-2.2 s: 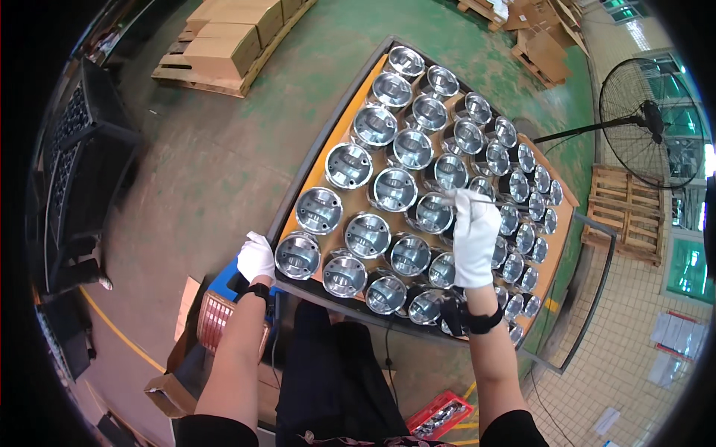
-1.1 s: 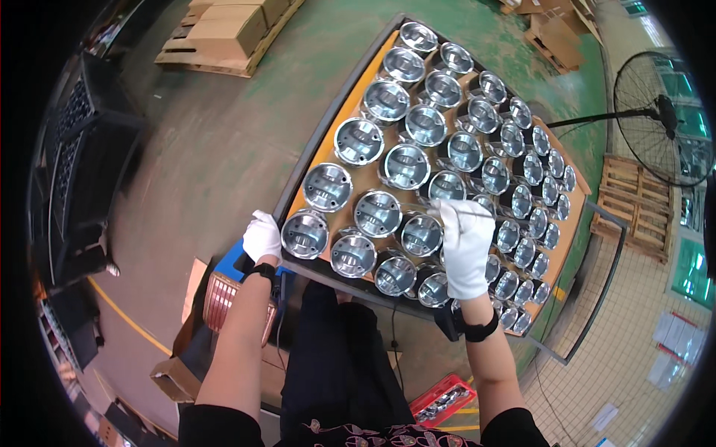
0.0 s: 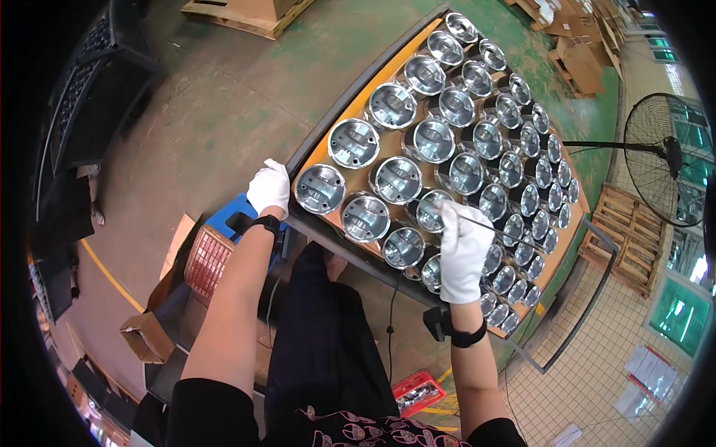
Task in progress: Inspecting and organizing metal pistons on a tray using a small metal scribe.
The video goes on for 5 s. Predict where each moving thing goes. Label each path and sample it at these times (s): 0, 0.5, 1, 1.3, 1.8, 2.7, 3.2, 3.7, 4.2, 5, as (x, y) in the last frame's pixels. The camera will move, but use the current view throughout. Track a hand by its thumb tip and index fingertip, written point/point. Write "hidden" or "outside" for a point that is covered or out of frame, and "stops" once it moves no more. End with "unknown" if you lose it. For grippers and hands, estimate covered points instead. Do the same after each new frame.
thin metal scribe: (474, 221) (606, 218) (526, 299) (469, 264) (437, 201) (440, 240) (419, 276) (391, 246) (459, 292) (459, 275)
right hand: (442, 208)/(438, 205) (610, 208)/(586, 194) (511, 283)/(498, 268) (449, 241)/(436, 239) (411, 187)/(411, 188) (414, 223)/(412, 221) (393, 248)/(395, 251) (364, 225)/(368, 225) (440, 263)/(430, 262) (446, 258)/(445, 257)

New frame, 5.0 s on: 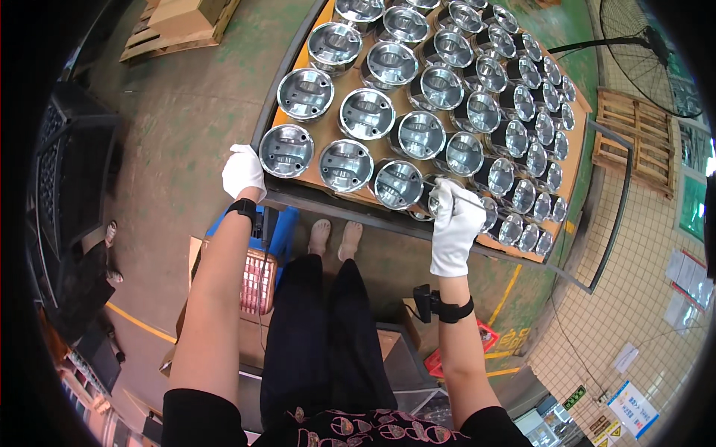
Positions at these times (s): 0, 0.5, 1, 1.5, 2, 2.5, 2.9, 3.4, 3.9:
thin metal scribe: (464, 199) (450, 235) (450, 222) (426, 210) (484, 211) (459, 188) hidden hidden hidden
right hand: (442, 184)/(442, 183) (424, 215)/(425, 217) (417, 202)/(419, 202) (397, 193)/(400, 193) (463, 202)/(450, 199) (438, 190)/(426, 191) (438, 198)/(433, 184) (446, 167)/(438, 155) (442, 152)/(437, 137)

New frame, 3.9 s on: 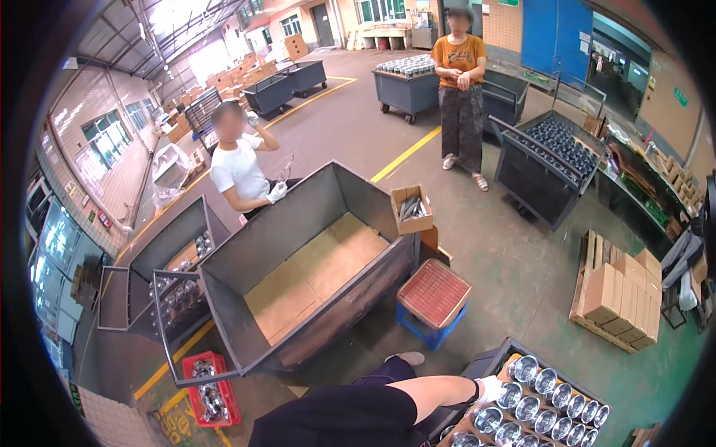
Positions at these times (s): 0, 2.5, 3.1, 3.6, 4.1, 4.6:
left hand: (499, 395)/(498, 395) (478, 376)/(474, 370) (473, 376)/(468, 366) (469, 361)/(459, 360) (462, 366)/(457, 351) (463, 365)/(458, 351)
right hand: outside/(502, 445) outside outside outside outside (512, 443)/(513, 442)

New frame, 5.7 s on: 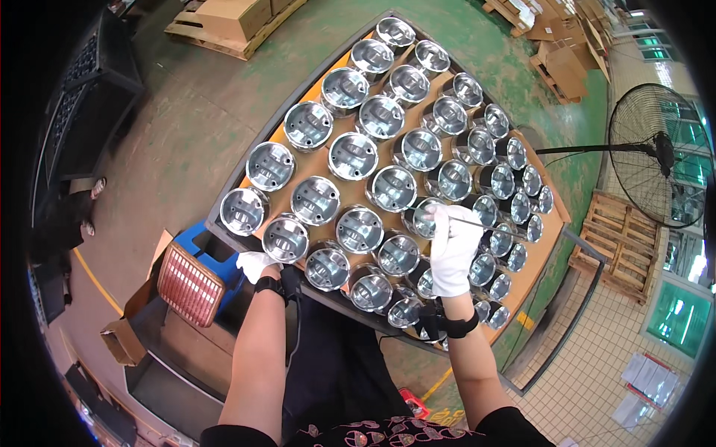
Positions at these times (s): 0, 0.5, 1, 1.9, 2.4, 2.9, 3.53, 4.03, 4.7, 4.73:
thin metal scribe: (461, 220) (458, 196) hidden hidden hidden hidden hidden hidden (476, 202) (475, 203)
left hand: (257, 251)/(238, 261) (251, 259)/(243, 268) (251, 252)/(270, 251) (265, 240)/(268, 246) (266, 239)/(268, 245) (270, 241)/(269, 246) (266, 239)/(270, 244) (263, 243)/(265, 250) (254, 257)/(239, 262) (252, 258)/(236, 262)
right hand: (435, 212)/(430, 213) (448, 193)/(440, 193) (449, 174)/(446, 174) (444, 167)/(445, 167) (312, 214)/(308, 201) (203, 247)/(181, 264) (237, 221)/(215, 226) (358, 197)/(348, 195) (456, 188)/(451, 189) (453, 188)/(448, 189)

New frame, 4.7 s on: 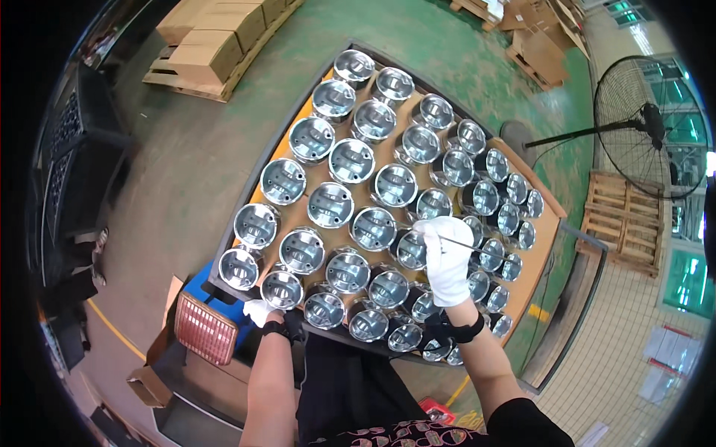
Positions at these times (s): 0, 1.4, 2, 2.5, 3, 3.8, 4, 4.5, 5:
thin metal scribe: (447, 239) (464, 190) (414, 188) (406, 186) (474, 152) (469, 138) (456, 142) (432, 137) (419, 146)
left hand: (261, 299)/(247, 304) (259, 300)/(255, 307) (233, 308)/(225, 297) (349, 178)/(349, 165) (347, 193)/(347, 190) (398, 190)/(389, 160) stops
right hand: (424, 228)/(420, 229) (444, 178)/(438, 183) (384, 180)/(392, 189) (381, 180)/(387, 185) (460, 142)/(455, 157) (458, 129)/(453, 143) (443, 134)/(444, 149) (412, 129)/(417, 145) (409, 138)/(414, 154)

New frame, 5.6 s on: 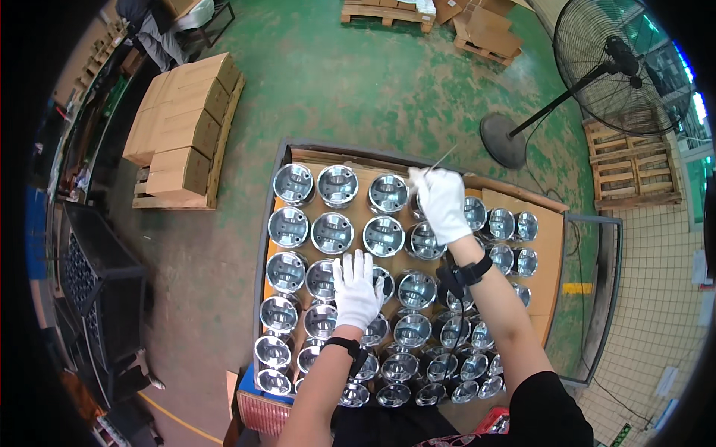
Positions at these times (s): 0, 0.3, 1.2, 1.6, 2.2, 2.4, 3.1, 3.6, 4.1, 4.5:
thin metal scribe: (433, 167) (420, 164) (374, 164) (379, 173) (485, 189) (470, 189) (480, 161) (462, 169) (464, 181) (459, 180)
right hand: (406, 175)/(418, 189) (404, 171)/(414, 182) (363, 181)/(374, 184) (371, 185)/(382, 191) (464, 190)/(464, 200) (449, 195)/(453, 202) (470, 155)/(475, 173) (445, 170)/(452, 186) (448, 183)/(450, 193) (445, 181)/(447, 193)

